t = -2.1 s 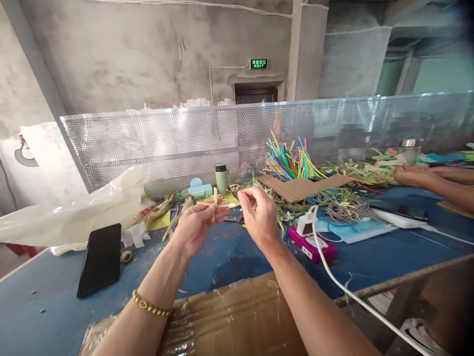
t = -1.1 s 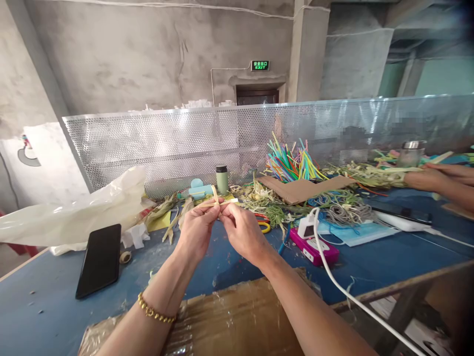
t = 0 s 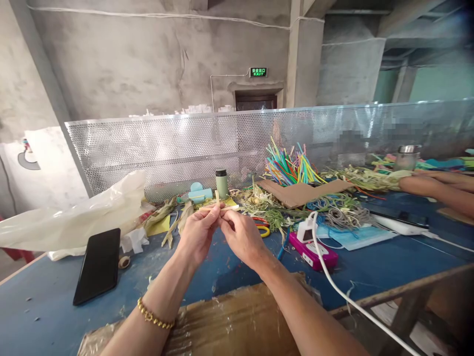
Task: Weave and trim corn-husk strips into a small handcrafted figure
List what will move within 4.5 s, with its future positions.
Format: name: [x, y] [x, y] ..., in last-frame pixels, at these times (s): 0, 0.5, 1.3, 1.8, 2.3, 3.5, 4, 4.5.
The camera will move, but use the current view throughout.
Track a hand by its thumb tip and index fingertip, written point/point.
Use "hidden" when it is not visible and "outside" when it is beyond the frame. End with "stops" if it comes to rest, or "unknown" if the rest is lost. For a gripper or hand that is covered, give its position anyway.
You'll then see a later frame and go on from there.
left hand: [223, 206]/[225, 209] [221, 206]/[220, 207] [216, 203]/[223, 203] [230, 213]/[231, 212] [228, 213]/[228, 217] [227, 213]/[224, 215] [229, 217]/[226, 218] [220, 213]/[221, 213]
right hand: [220, 218]/[218, 224] [219, 221]/[215, 226] [232, 204]/[234, 206] [229, 213]/[230, 216] [229, 213]/[229, 219] [223, 213]/[226, 218] [223, 214]/[228, 222] [234, 207]/[231, 207]

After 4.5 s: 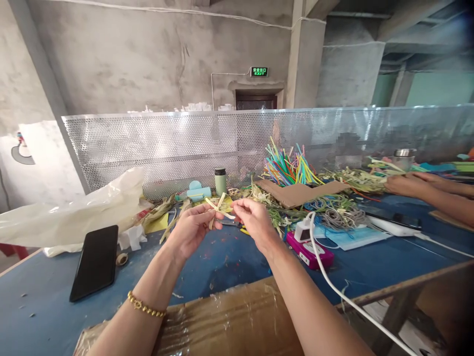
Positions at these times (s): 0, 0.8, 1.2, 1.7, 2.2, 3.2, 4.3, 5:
small woven corn-husk figure: [218, 210] [222, 207] [221, 206] [218, 204] [213, 200] [227, 210] [226, 210] [231, 213]
left hand: [219, 212]/[220, 212] [219, 207]/[220, 213] [226, 206]/[231, 209] [219, 206]/[227, 205] [219, 202]/[224, 206] [235, 216]/[241, 218] [228, 212]/[233, 218] [238, 223]/[241, 223]
right hand: [233, 206]/[230, 206] [230, 206]/[231, 214] [227, 212]/[224, 218] [225, 213]/[224, 220] [226, 209]/[227, 216] [228, 206]/[227, 210] [229, 205]/[229, 221] [232, 205]/[241, 222]

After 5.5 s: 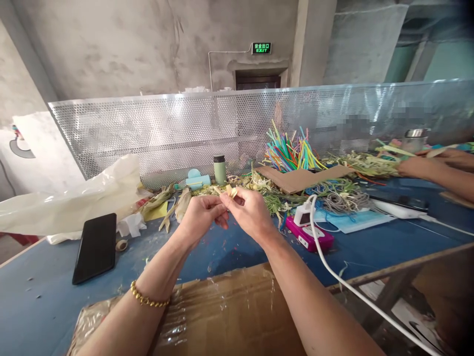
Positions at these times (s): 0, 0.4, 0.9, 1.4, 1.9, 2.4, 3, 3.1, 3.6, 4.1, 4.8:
small woven corn-husk figure: [229, 195] [231, 194] [235, 197] [225, 195] [220, 192] [220, 190] [219, 190] [218, 189] [223, 193] [227, 189] [218, 190]
left hand: [231, 207]/[229, 217] [233, 205]/[236, 211] [241, 209]/[245, 216] [230, 201]/[234, 208] [227, 198]/[232, 204] [225, 196]/[231, 206] [226, 197]/[230, 207] [224, 197]/[229, 206] [229, 200]/[228, 213] [233, 202]/[236, 213] [221, 193]/[225, 195]
right hand: [220, 197]/[224, 207] [225, 188]/[238, 203] [233, 185]/[242, 198] [229, 183]/[232, 200] [221, 191]/[222, 195] [221, 194]/[222, 196] [222, 190]/[224, 201] [220, 191]/[225, 210] [224, 196]/[228, 207] [228, 191]/[232, 196] [227, 185]/[226, 197]

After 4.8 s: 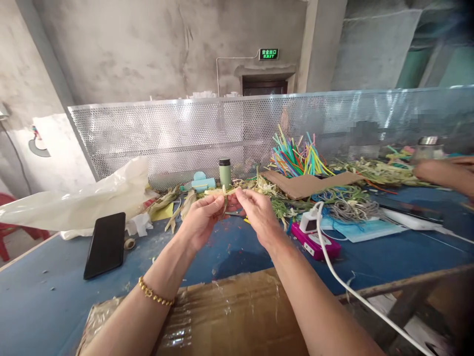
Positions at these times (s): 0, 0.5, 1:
small woven corn-husk figure: [225, 195] [229, 197] [212, 190]
left hand: [228, 198]/[232, 200] [233, 200]/[238, 198] [217, 192]/[218, 197]
right hand: [234, 190]/[232, 202] [228, 203]/[229, 215] [223, 215]/[226, 225]

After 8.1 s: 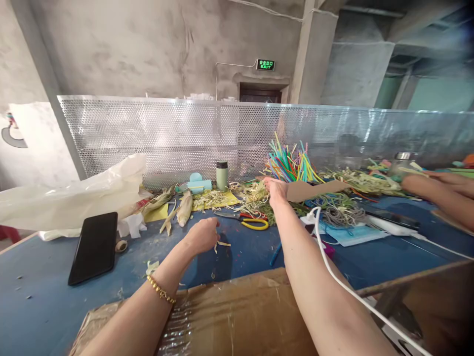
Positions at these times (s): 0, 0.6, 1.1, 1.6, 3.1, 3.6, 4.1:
small woven corn-husk figure: [218, 241] [217, 241] [215, 239] [215, 239] [215, 239] [215, 239] [197, 229]
wide pale corn-husk strip: hidden hidden hidden hidden [203, 190] [187, 206] [186, 202]
left hand: [215, 236]/[217, 227] [216, 236]/[218, 227] [175, 211]/[174, 214] unknown
right hand: [267, 181]/[263, 178] [259, 191]/[259, 187] [238, 179]/[235, 182] [228, 183]/[226, 187] [208, 179]/[216, 181] [216, 210]/[223, 208] [198, 225]/[199, 226]

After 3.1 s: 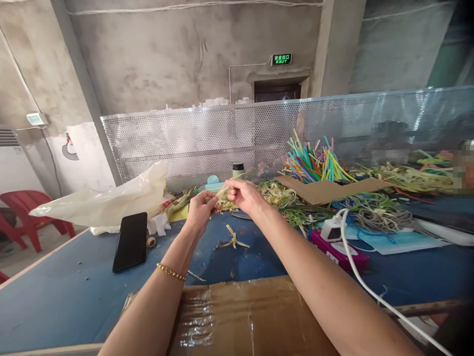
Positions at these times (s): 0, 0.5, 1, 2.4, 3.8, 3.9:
small woven corn-husk figure: [234, 239] [234, 239] [216, 230] [212, 235] stops
wide pale corn-husk strip: [221, 193] [206, 208] [205, 204] [230, 203] [223, 209] [221, 211]
left hand: [223, 197]/[218, 199] [211, 199]/[209, 200] [210, 195]/[209, 196] [231, 198]/[231, 203] [228, 208]/[229, 196] [224, 208]/[225, 199]
right hand: [224, 182]/[233, 184] [234, 212]/[240, 210] [217, 227]/[217, 227] [225, 195]/[229, 195] [250, 189]/[250, 194] [261, 196]/[261, 199]

